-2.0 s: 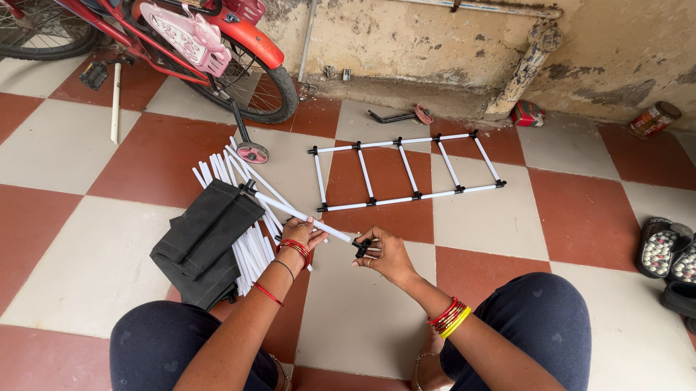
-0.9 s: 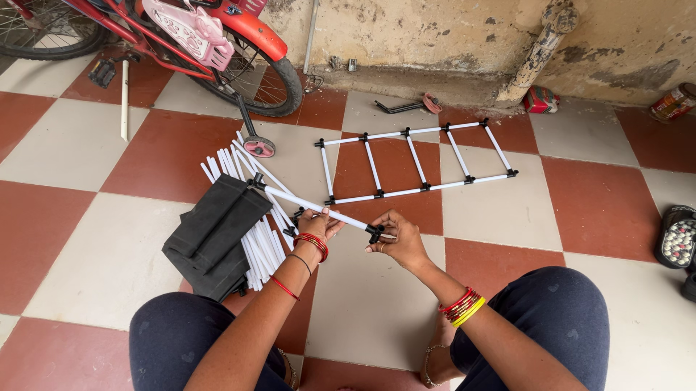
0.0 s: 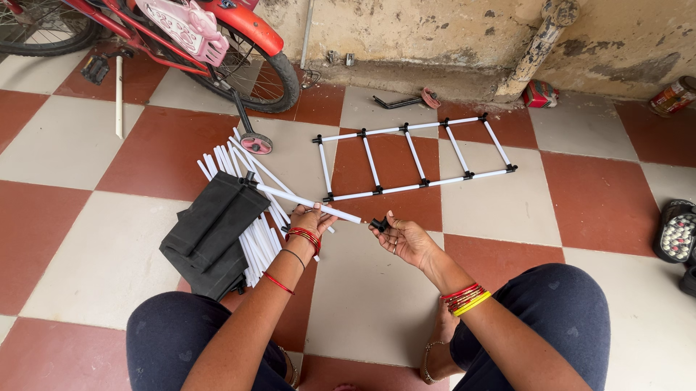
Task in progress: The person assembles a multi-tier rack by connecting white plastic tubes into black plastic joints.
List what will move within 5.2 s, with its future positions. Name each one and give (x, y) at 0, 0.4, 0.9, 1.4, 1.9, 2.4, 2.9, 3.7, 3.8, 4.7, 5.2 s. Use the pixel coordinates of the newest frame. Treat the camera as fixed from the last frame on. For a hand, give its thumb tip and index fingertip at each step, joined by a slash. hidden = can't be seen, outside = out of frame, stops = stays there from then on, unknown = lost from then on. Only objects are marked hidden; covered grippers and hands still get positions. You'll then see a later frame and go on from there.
black plastic joint: (380, 225) (372, 228) (377, 220) (370, 218) (371, 218) (367, 224) (366, 224) (348, 236) (346, 238) (352, 240) (357, 241)
left hand: (318, 202)/(319, 203) (321, 205)/(322, 205) (318, 203)/(320, 204) (318, 203)/(318, 204) (319, 202)/(319, 202) (320, 201)/(321, 203) (322, 202)/(322, 205) (302, 195)/(315, 200) (302, 197)/(312, 203) (311, 195)/(320, 206) (314, 190)/(324, 201)
right hand: (389, 211)/(384, 220) (380, 216)/(371, 227) (370, 229)/(376, 219) (371, 226)/(371, 215) (372, 225)/(370, 213) (368, 231)/(371, 220) (364, 231)/(365, 220) (344, 245)/(345, 232) (340, 246)/(344, 234) (347, 249)/(355, 240) (367, 231)/(356, 246)

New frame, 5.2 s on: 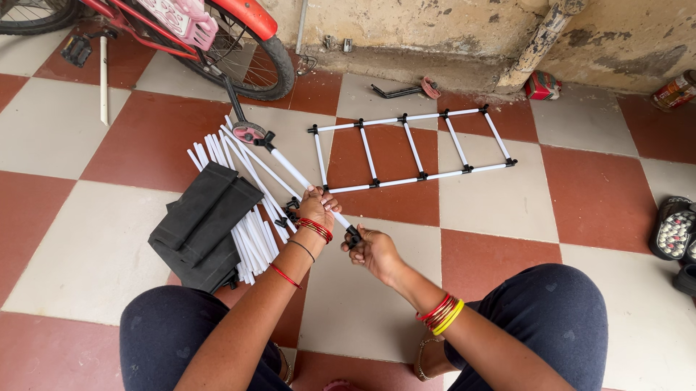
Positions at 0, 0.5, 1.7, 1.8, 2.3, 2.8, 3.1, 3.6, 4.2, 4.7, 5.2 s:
white tube with black end joint: (310, 188) (294, 198) (316, 207) (316, 207) (323, 213) (341, 205) (353, 217) (345, 233) stops
black plastic joint: (352, 235) (344, 233) (371, 233) (372, 234) (379, 242) (369, 241) (369, 252) (364, 265) (349, 273) (347, 277) hidden
left hand: (309, 182)/(319, 193) (294, 194)/(305, 201) (243, 170)/(258, 177) (248, 168)/(257, 174) (265, 180)/(270, 178) (337, 210)/(335, 204) (376, 255)/(369, 243) (364, 263)/(360, 251) (345, 272)/(345, 266) (337, 281)/(344, 272) (304, 242)/(303, 238)
right hand: (362, 225)/(351, 240) (338, 242)/(343, 226) (375, 220)/(366, 233) (375, 221)/(365, 233) (383, 229)/(372, 240) (378, 236)/(366, 241) (376, 252)/(368, 253) (367, 259)/(362, 266) (355, 279)/(354, 267) (348, 283)/(346, 269) (335, 266)/(327, 255)

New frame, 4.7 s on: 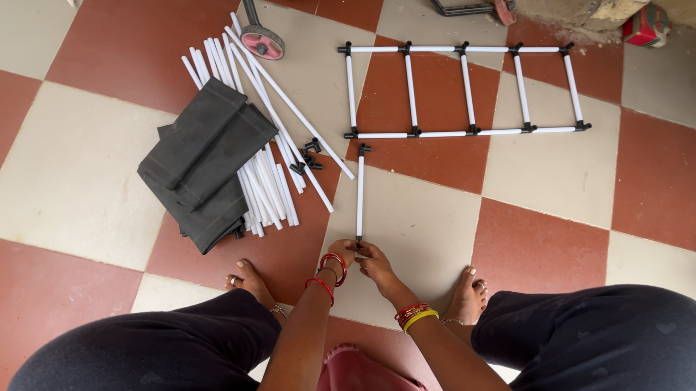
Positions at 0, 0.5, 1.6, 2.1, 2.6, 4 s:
short white plastic tube: (288, 195) (288, 195) (300, 200) (351, 239) (365, 253) (364, 257)
left hand: (349, 252)/(356, 243) (315, 204)/(314, 198) (315, 237)/(318, 229) (347, 230)/(347, 229) (346, 232)/(353, 224) (338, 240)/(346, 241)
right hand: (362, 262)/(360, 243) (350, 244)/(341, 228) (355, 247)/(347, 241) (357, 255)/(354, 237) (376, 250)/(373, 242) (369, 258)/(367, 250)

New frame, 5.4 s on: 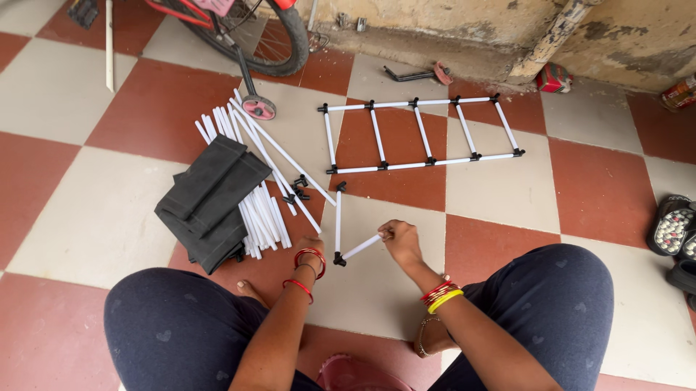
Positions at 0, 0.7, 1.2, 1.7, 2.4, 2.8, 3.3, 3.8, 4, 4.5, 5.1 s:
white tube with black end joint: (338, 222) (306, 186) (318, 184) (332, 181) (320, 174) (336, 175) (339, 192) (364, 209) (365, 213) (370, 228) (369, 237)
black plastic joint: (339, 260) (304, 227) (313, 222) (315, 222) (312, 216) (315, 218) (320, 230) (338, 227) (337, 231) (335, 242) (333, 254)
short white plastic tube: (364, 245) (349, 231) (349, 232) (347, 235) (350, 223) (347, 232) (353, 243) (364, 239) (367, 242) (363, 242) (327, 232)
left hand: (317, 243)/(319, 249) (305, 200)/(310, 218) (314, 195)/(317, 206) (322, 191)/(322, 207) (317, 187)/(319, 195) (326, 186)/(323, 202) (330, 201)/(333, 220) (337, 229)/(349, 218) (353, 247)/(364, 237) (348, 246)/(354, 241) (330, 238)/(331, 234)
right hand: (382, 233)/(381, 231) (385, 232)/(380, 231) (363, 241)/(360, 228) (366, 244)/(351, 236) (369, 232)/(366, 224) (370, 250)/(367, 245) (366, 239)/(365, 258) (376, 237)/(374, 254) (376, 239)/(374, 256) (376, 222)/(374, 241) (356, 240)/(353, 242)

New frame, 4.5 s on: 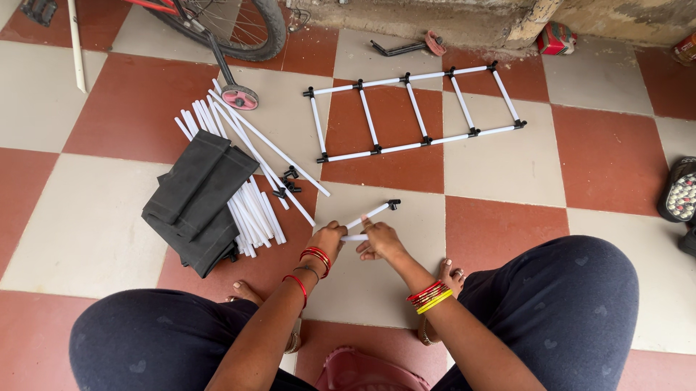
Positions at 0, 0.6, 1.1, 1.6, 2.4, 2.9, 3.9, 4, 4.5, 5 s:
white tube with black end joint: (363, 218) (356, 232) stops
short white plastic tube: (353, 238) (316, 229) (317, 237) (320, 235) (316, 232) (317, 234) hidden hidden (324, 245) (314, 248)
short white plastic tube: (273, 217) (273, 217) (273, 217) (273, 217) (275, 205) (280, 216) (342, 218) (344, 218) (365, 212) (415, 214)
left hand: (338, 243)/(344, 237) (320, 236)/(320, 231) (312, 242)/(317, 231) (293, 263)/(290, 248) (294, 252)/(291, 234) (294, 250)/(285, 241) (318, 244)/(321, 234) (317, 241)/(323, 232) (318, 248)/(324, 239) (302, 244)/(312, 235)
right hand: (365, 217)/(365, 236) (346, 237)/(343, 238) (319, 234)/(318, 229) (324, 233)/(318, 230) (319, 231)/(314, 229) (323, 234)/(315, 230) (328, 237)/(318, 233) (329, 228)/(324, 234) (361, 222)/(356, 230) (422, 212)/(423, 210)

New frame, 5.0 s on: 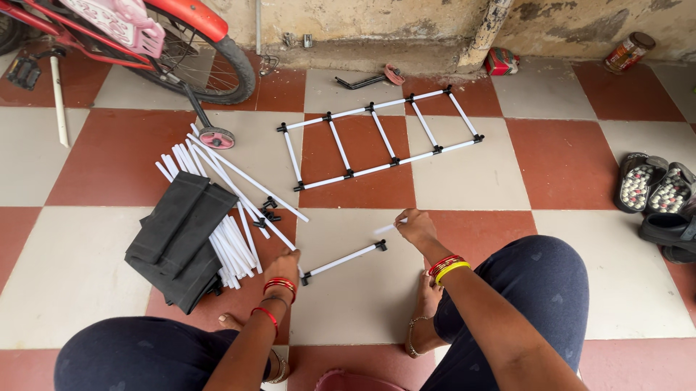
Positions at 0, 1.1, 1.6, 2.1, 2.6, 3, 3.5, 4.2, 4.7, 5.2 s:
short white plastic tube: (299, 269) (293, 272) (296, 276) (295, 277) (295, 275) (291, 269) (293, 270) (307, 263) (318, 259) (311, 247)
short white plastic tube: (390, 227) (387, 229) (384, 229) (383, 228) (381, 228) (377, 226) (373, 224) (346, 206) stops
left hand: (287, 266)/(296, 257) (283, 272)/(286, 273) (295, 271)/(286, 269) (293, 271)/(287, 275) (290, 268)/(288, 271) (283, 265)/(285, 265) (286, 267)/(287, 267) (313, 256)/(308, 257) (318, 250)/(315, 257) (289, 252)/(289, 255)
right hand: (398, 225)/(399, 224) (389, 230)/(394, 230) (384, 232)/(389, 232) (382, 232)/(386, 231) (381, 234)/(385, 231) (382, 233)/(392, 230) (378, 227)/(389, 232) (332, 267)/(328, 251) (320, 262)/(313, 254) (314, 250)/(314, 243)

